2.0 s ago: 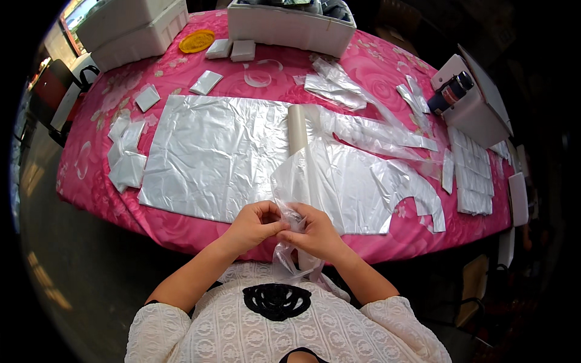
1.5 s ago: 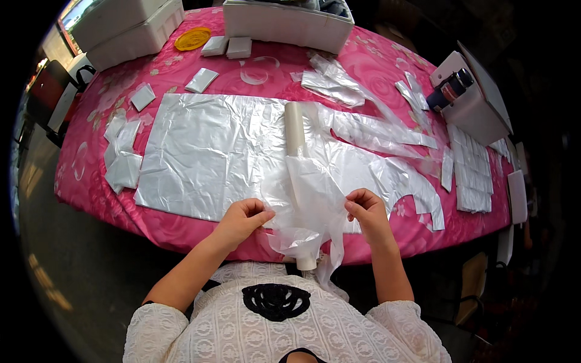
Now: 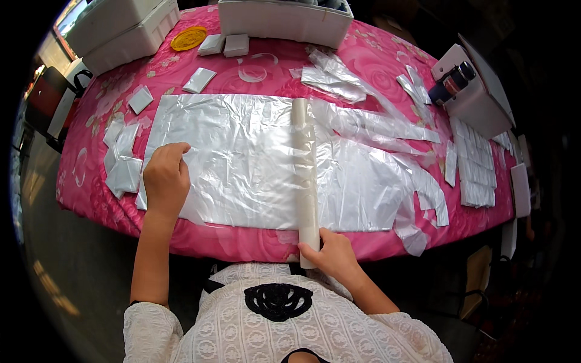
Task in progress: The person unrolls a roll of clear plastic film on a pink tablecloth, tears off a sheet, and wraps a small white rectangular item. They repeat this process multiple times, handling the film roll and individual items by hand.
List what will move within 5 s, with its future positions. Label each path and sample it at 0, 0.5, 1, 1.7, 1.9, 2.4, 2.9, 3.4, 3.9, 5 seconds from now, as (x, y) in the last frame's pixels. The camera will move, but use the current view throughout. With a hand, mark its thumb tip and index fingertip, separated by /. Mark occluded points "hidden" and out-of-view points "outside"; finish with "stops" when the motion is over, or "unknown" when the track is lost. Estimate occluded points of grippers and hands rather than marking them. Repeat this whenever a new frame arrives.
white plastic tube roller: (305, 179) (307, 180) (305, 178) (305, 179) (308, 178) (306, 179) (307, 178) (307, 178) (307, 178) (211, 178)
translucent plastic bag: (259, 168) (275, 161) (270, 164) (266, 162) (268, 160) (272, 162) (270, 156) (273, 156) (269, 156) (208, 169)
left hand: (178, 162)/(185, 152) (293, 198)/(293, 168) (295, 199)/(293, 171) stops
right hand: (301, 246)/(315, 240) (302, 247)/(316, 241) (298, 187)/(315, 184) (284, 116)/(297, 100) (304, 127)/(319, 113) (303, 169)/(313, 161) (292, 95)/(298, 98) (309, 60)/(290, 64) (191, 230)/(182, 207) (233, 203)/(217, 184)

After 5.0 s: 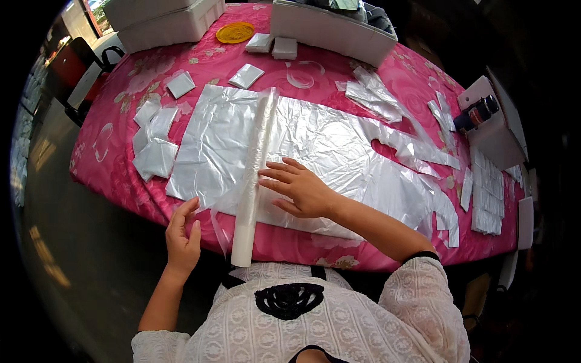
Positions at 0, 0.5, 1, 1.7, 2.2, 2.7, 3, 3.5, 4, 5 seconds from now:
white plastic tube roller: (253, 174) (216, 175) (194, 184) (289, 156) (270, 143) (275, 142) (292, 142) (295, 148) (297, 147) (301, 147)
translucent plastic bag: (251, 165) (212, 156) (195, 153) (303, 124) (271, 119) (279, 124) (296, 124) (297, 139) (297, 138) (303, 139)
left hand: (197, 222)/(196, 200) (230, 238)/(213, 208) (213, 248)/(200, 223) (273, 252)/(267, 244) (274, 249)/(270, 242) (277, 254)/(274, 241) (284, 263)/(286, 251) (294, 252)/(293, 240) (290, 239)/(298, 232) (300, 244)/(298, 232)
right hand: (272, 202)/(259, 182) (222, 197)/(209, 169) (182, 199)/(179, 166) (267, 194)/(264, 176) (279, 229)/(269, 202) (291, 217)/(283, 190) (287, 230)/(279, 223) (298, 208)/(294, 206) (300, 202)/(297, 201) (298, 214)/(301, 220)

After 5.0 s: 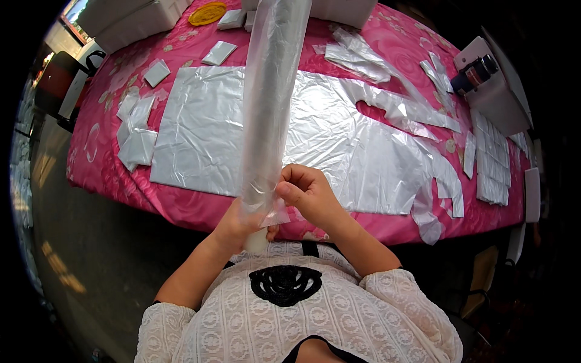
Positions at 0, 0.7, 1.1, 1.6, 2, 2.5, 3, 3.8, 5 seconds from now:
white plastic tube roller: (268, 113) (259, 113) (265, 112) (298, 120) (305, 125) (293, 125) (302, 130) (276, 178) (280, 192)
translucent plastic bag: (270, 104) (261, 104) (267, 103) (306, 102) (314, 112) (302, 99) (315, 104) (295, 154) (301, 164)
left hand: (273, 218)/(276, 205) (265, 214)/(271, 202) (268, 218)/(272, 210) (272, 249)/(281, 238) (232, 258)/(286, 253) (267, 252)/(284, 236) (273, 224)/(286, 206) (260, 220)/(254, 212) (257, 234)/(251, 225)
right hand: (271, 186)/(277, 192) (283, 194)/(291, 192) (275, 189)/(280, 183) (278, 204)/(270, 186) (280, 239)/(261, 214) (272, 207)/(264, 182) (275, 203)/(269, 189) (321, 134)/(320, 129) (344, 117)/(345, 113)

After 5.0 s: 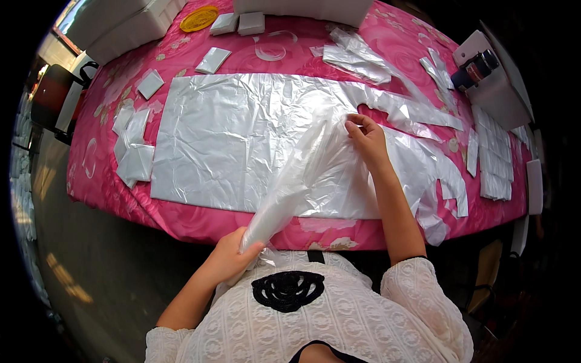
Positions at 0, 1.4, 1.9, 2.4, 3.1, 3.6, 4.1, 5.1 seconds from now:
white plastic tube roller: (284, 201) (286, 196) (262, 219) (300, 184) (304, 168) (372, 127) (302, 137) (304, 113)
translucent plastic bag: (304, 172) (303, 171) (349, 150) (309, 146) (307, 144) (300, 151) (305, 166) (297, 178)
left hand: (262, 245)/(256, 236) (264, 247)/(256, 237) (201, 271)/(206, 260) (261, 190)/(268, 166) (308, 243)/(309, 201) (283, 236)/(293, 188) (307, 245)/(307, 201) (265, 235)/(272, 222)
right hand: (345, 121)/(346, 117) (331, 119)/(333, 129) (402, 105)/(403, 115) (341, 107)/(343, 114) (318, 177)/(317, 154) (370, 143)/(377, 120) (319, 149)/(307, 126) (322, 223)/(311, 206)

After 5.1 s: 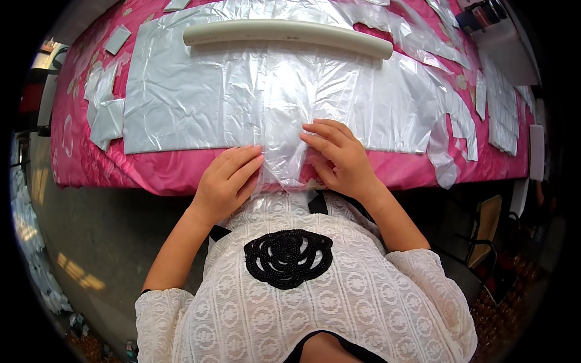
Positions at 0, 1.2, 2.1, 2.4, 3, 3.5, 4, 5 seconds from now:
translucent plastic bag: (285, 104) (286, 103) (287, 107) (287, 106) (287, 99) (287, 89) (281, 150) (315, 50)
left hand: (253, 176)/(260, 159) (238, 228)/(221, 206) (265, 189)/(274, 170) (271, 186)/(276, 173) (265, 187)/(267, 162) (276, 157)/(283, 140) (233, 227)/(252, 210) (201, 141)/(204, 126)
right hand: (319, 156)/(304, 136) (309, 160)/(294, 149) (295, 183)/(283, 169) (293, 181)/(288, 172) (288, 155)/(291, 152) (290, 160)/(292, 146) (320, 178)/(318, 170) (369, 70)/(366, 72)

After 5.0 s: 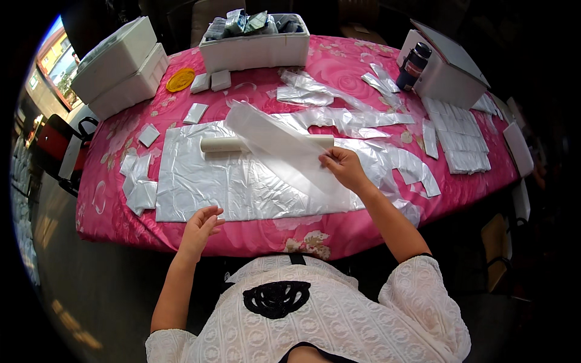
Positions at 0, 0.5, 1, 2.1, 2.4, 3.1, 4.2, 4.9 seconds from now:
white plastic tube roller: (267, 143) (267, 143) (269, 141) (303, 172) (302, 174) stops
translucent plastic bag: (286, 152) (333, 95) (347, 103) stops
left hand: (214, 216)/(216, 208) (234, 208)/(237, 202) (264, 208)/(267, 196) (320, 219)/(318, 193) (273, 219)/(267, 185) (217, 217)/(225, 205) (243, 215)/(245, 192) (320, 209)/(321, 188)
right hand: (320, 158)/(319, 160) (359, 92)/(365, 89) (311, 154)/(307, 135) (397, 163)/(400, 153) (379, 173)/(381, 156) (383, 166)/(385, 155) (362, 181)/(359, 158) (403, 161)/(404, 155)

